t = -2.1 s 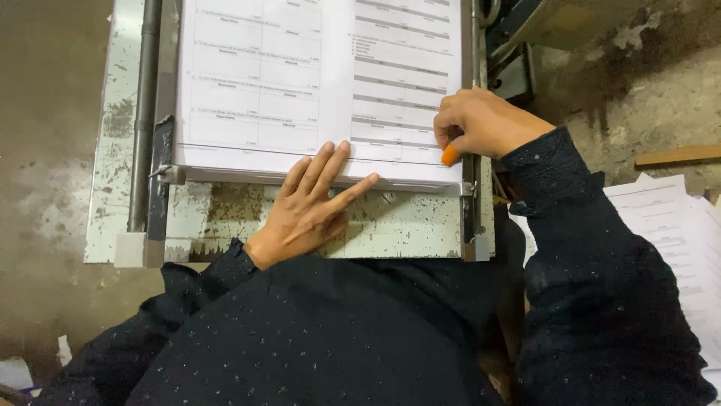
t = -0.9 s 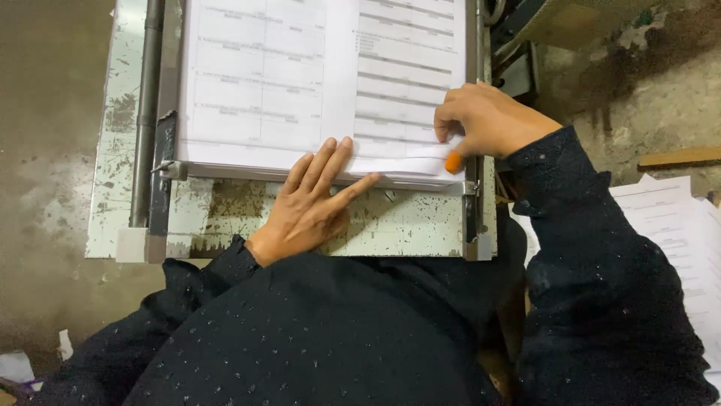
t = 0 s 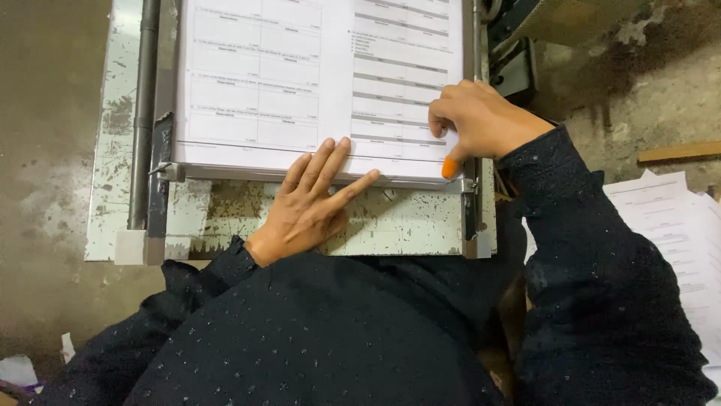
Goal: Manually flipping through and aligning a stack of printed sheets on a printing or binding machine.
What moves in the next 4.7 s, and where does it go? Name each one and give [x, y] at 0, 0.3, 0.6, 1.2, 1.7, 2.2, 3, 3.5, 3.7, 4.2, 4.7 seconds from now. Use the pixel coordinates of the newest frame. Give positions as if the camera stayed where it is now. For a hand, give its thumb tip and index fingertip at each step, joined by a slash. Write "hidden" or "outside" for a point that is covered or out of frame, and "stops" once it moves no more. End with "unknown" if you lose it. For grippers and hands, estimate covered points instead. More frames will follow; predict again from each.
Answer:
right hand: [447, 174]/[441, 139] [445, 160]/[444, 141] [452, 178]/[446, 139] [453, 176]/[447, 139] [450, 178]/[443, 141] [451, 174]/[447, 140] [446, 171]/[446, 141] [448, 178]/[445, 142] [445, 157]/[444, 141] [444, 166]/[444, 139] [444, 164]/[444, 142]

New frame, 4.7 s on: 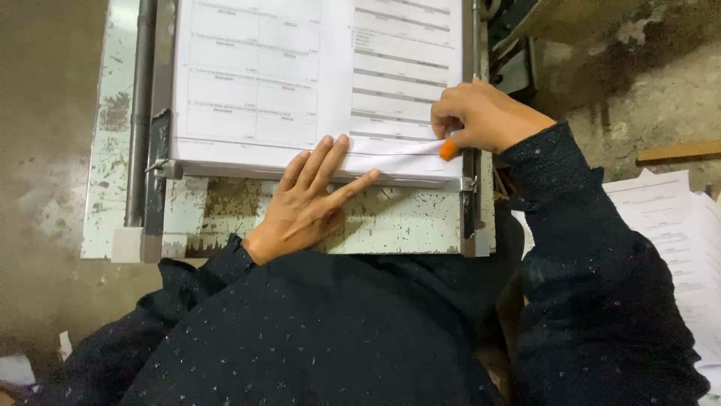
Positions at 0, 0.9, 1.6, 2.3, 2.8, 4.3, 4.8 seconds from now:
left hand: [335, 200]/[376, 173] [337, 201]/[376, 172] [334, 190]/[375, 171] [337, 192]/[375, 172] [338, 189]/[375, 170] [326, 189]/[375, 170] [324, 188]/[374, 168]
right hand: [444, 162]/[444, 139] [450, 174]/[443, 138] [440, 162]/[446, 141] [442, 159]/[446, 141] [440, 164]/[446, 141] [446, 140]/[449, 143] [449, 179]/[439, 137]

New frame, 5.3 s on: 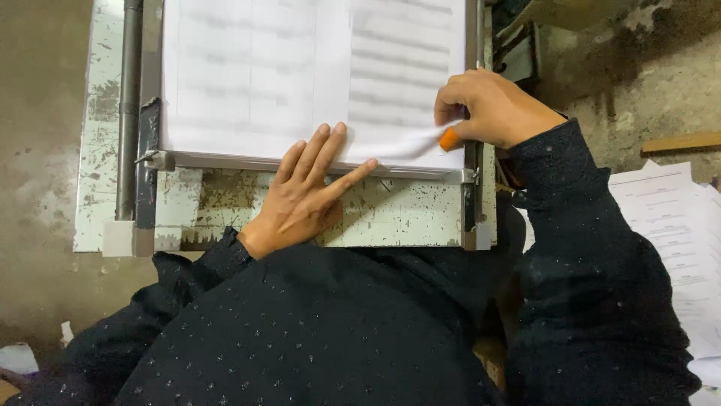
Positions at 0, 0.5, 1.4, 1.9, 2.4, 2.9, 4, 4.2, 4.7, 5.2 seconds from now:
printed white paper sheet: [314, 77] [316, 76] [316, 77] [315, 75] [317, 74] [316, 74] [313, 83] [314, 83] [311, 36] [311, 36]
left hand: [321, 179]/[373, 162] [328, 182]/[373, 162] [327, 183]/[373, 163] [328, 183]/[375, 161] [326, 185]/[374, 162] [326, 182]/[374, 163] [353, 206]/[376, 165] [346, 193]/[376, 160] [346, 199]/[378, 166] [345, 201]/[373, 164]
right hand: [448, 144]/[447, 130] [447, 140]/[450, 132] [448, 165]/[441, 129] [449, 160]/[443, 132] [442, 136]/[446, 132] [440, 145]/[448, 136] [439, 150]/[474, 100] [437, 144]/[484, 99] [439, 152]/[482, 106] [437, 89]/[484, 25]

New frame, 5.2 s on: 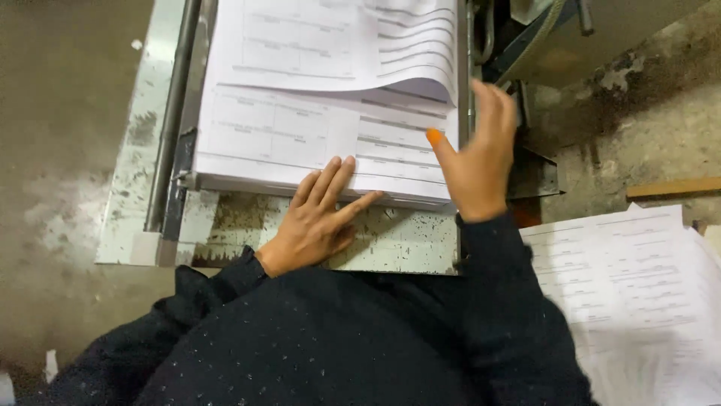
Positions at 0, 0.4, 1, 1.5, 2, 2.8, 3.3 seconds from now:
printed white paper sheet: [338, 41] [339, 14] [332, 66] [340, 86] [336, 97] hidden hidden
right hand: [436, 131]/[473, 82] [425, 87]/[418, 97] [408, 141]/[396, 131] [445, 182]/[472, 150] [442, 183]/[473, 147] [442, 179]/[470, 154] [442, 184]/[470, 155]

